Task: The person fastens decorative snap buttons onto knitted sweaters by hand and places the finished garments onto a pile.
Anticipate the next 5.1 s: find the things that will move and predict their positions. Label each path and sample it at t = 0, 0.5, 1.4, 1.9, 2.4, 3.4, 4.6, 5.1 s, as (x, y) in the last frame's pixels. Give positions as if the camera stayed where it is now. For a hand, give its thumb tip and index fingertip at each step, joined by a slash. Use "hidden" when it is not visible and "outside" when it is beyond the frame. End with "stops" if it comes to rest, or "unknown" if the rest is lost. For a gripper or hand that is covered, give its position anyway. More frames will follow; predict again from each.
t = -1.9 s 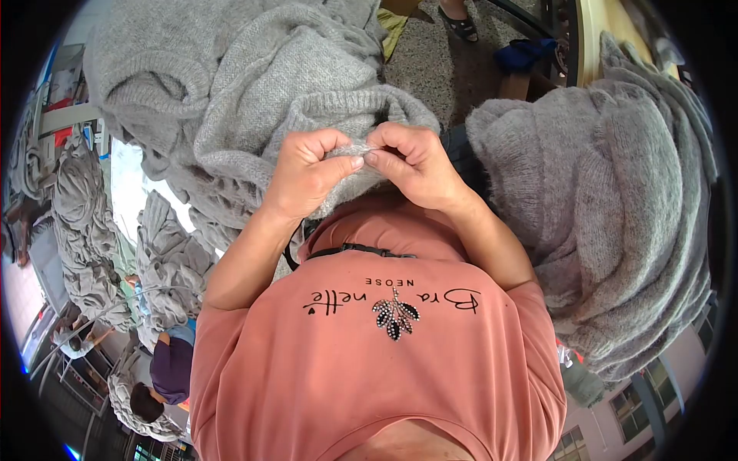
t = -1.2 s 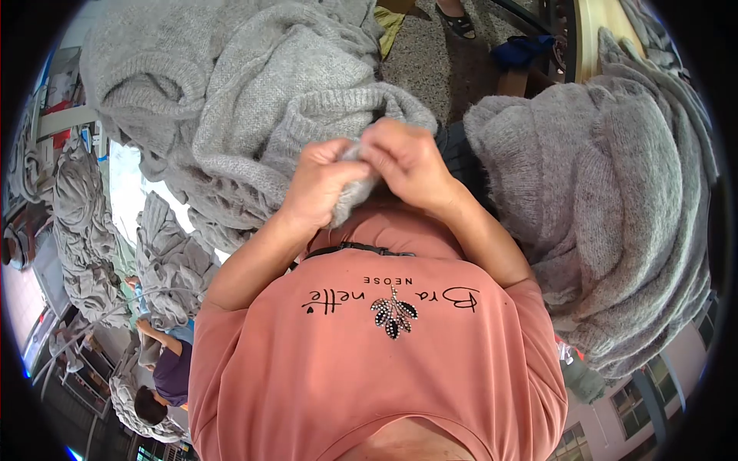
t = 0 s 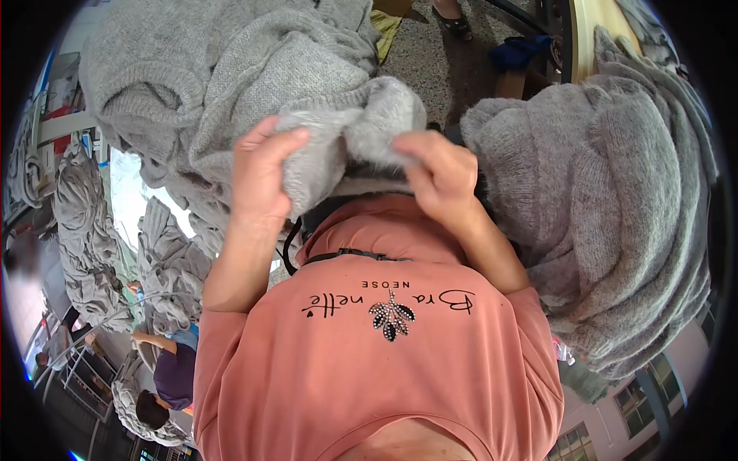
grey knitted sweater: (314, 121) (315, 125) (310, 125) (310, 125) (308, 122) (343, 108) (364, 113) (364, 109)
left hand: (304, 133)/(309, 120) (356, 161)/(361, 159) (350, 175)/(352, 171) (350, 162)/(354, 160) (349, 147)/(348, 140) (385, 170)/(387, 164) (280, 94)/(300, 82) (293, 96)/(309, 84)
right hand: (407, 162)/(396, 151) (388, 181)/(378, 167) (382, 181)/(367, 165) (382, 170)/(378, 160) (415, 147)/(405, 129) (385, 164)/(389, 161) (422, 155)/(414, 147) (432, 132)/(438, 120)

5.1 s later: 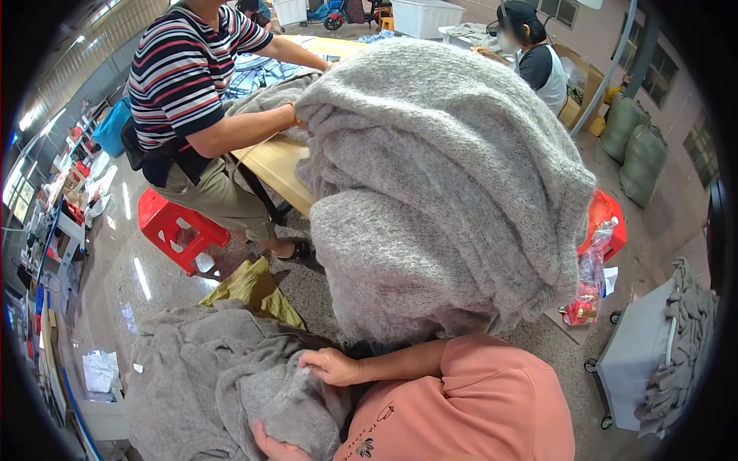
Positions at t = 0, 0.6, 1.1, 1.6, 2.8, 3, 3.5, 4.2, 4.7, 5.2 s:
grey knitted sweater: (283, 398) (279, 398) (282, 393) (281, 394) (273, 404) (270, 408) (274, 409) (276, 404) (276, 403) (270, 401)
left hand: (257, 418)/(261, 406) (298, 409)/(298, 404) (253, 424)/(258, 408) (306, 408)/(302, 403) (311, 415)/(308, 414) (312, 415)/(311, 415) (309, 410)/(309, 411) (308, 404)/(308, 408) (311, 402)/(312, 404) (267, 415)/(265, 411)
right hand: (309, 376)/(304, 370) (324, 419)/(313, 421) (312, 387)/(306, 387) (324, 417)/(316, 421) (318, 405)/(311, 407) (320, 404)/(311, 407) (320, 404)/(315, 403) (321, 403)/(321, 399) (316, 395)/(318, 391) (302, 380)/(289, 370)

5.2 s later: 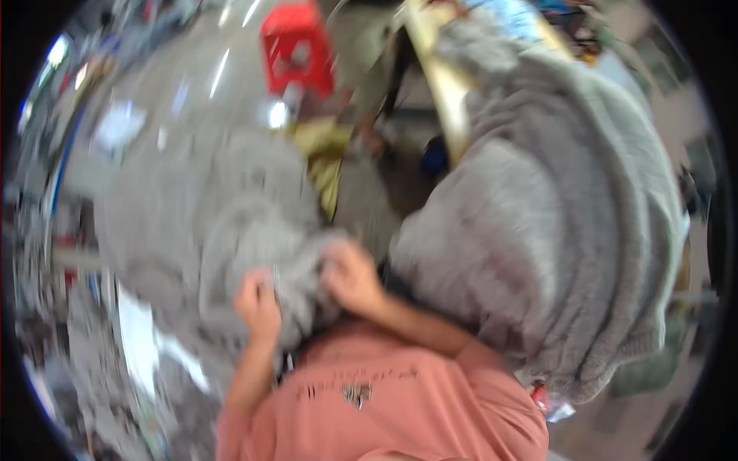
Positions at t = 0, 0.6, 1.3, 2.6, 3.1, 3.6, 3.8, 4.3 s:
grey knitted sweater: (277, 265) (291, 281) (266, 299) (279, 227) stops
left hand: (266, 280)/(268, 274) (257, 305)/(259, 302) (315, 307)/(317, 304) unknown
right hand: (331, 273)/(329, 254) (364, 241)/(360, 241) (342, 349)/(329, 342) unknown

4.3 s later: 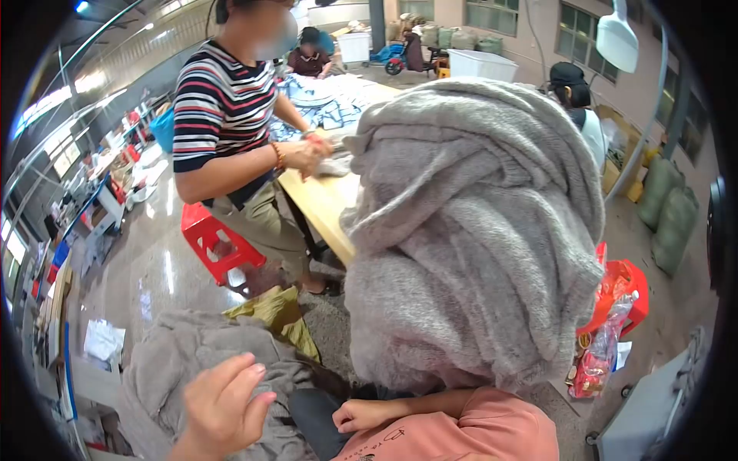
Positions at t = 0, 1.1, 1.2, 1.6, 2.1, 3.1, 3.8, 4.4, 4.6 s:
grey knitted sweater: (467, 133) (467, 133) (467, 133) (474, 142) (373, 72) (332, 420) (310, 420) outside outside
left hand: (267, 398)/(252, 368) (313, 323)/(318, 291) (364, 271)/(370, 222) (585, 181)/(608, 134) outside outside/(328, 452) (259, 409)/(263, 411) unknown
right hand: (341, 431)/(345, 430) (382, 433)/(384, 428) (390, 421)/(390, 411) (421, 386)/(419, 356) (423, 384)/(423, 349) (344, 432)/(341, 430) (357, 393)/(354, 383) (352, 440)/(339, 434) (348, 395)/(347, 383)

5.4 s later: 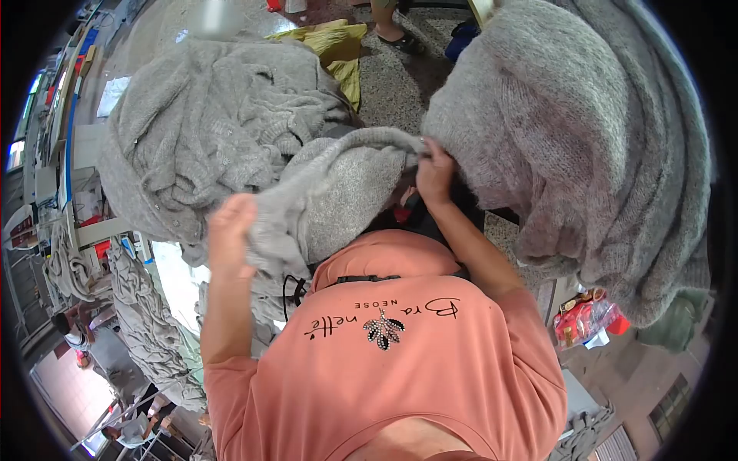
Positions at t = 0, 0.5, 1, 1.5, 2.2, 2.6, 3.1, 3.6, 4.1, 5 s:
grey knitted sweater: (329, 196) (333, 235) (406, 236) (375, 192) (395, 193) (377, 184) (386, 182) (372, 187) (357, 194) (357, 193)
left hand: (235, 202)/(241, 198) (44, 354)/(39, 346) (379, 203)/(379, 209) (376, 228)/(380, 197) (358, 209)/(368, 189) (388, 209)/(388, 204) (397, 203)/(402, 196) (328, 149)/(330, 136) (387, 183)/(392, 180) (376, 189)/(380, 193)
right hand: (417, 151)/(420, 141) (629, 198)/(613, 144) (490, 261)/(485, 225) (400, 227)/(396, 207) (410, 208)/(407, 194) (393, 211)/(396, 202) (402, 192)/(404, 197) (408, 190)/(411, 180) (399, 207)/(393, 197) (395, 202)/(390, 194)

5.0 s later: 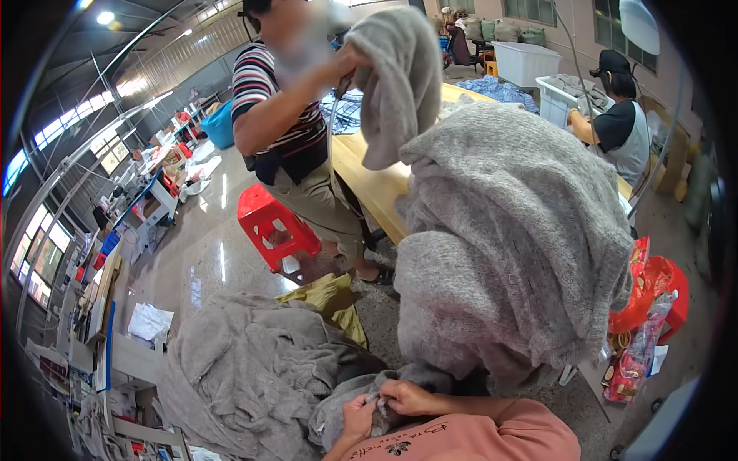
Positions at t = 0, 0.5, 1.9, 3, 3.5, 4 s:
left hand: (376, 398)/(379, 400) (372, 399)/(372, 397) (379, 405)/(378, 403) (341, 389)/(343, 383) (356, 383)/(359, 381) (367, 399)/(368, 398)

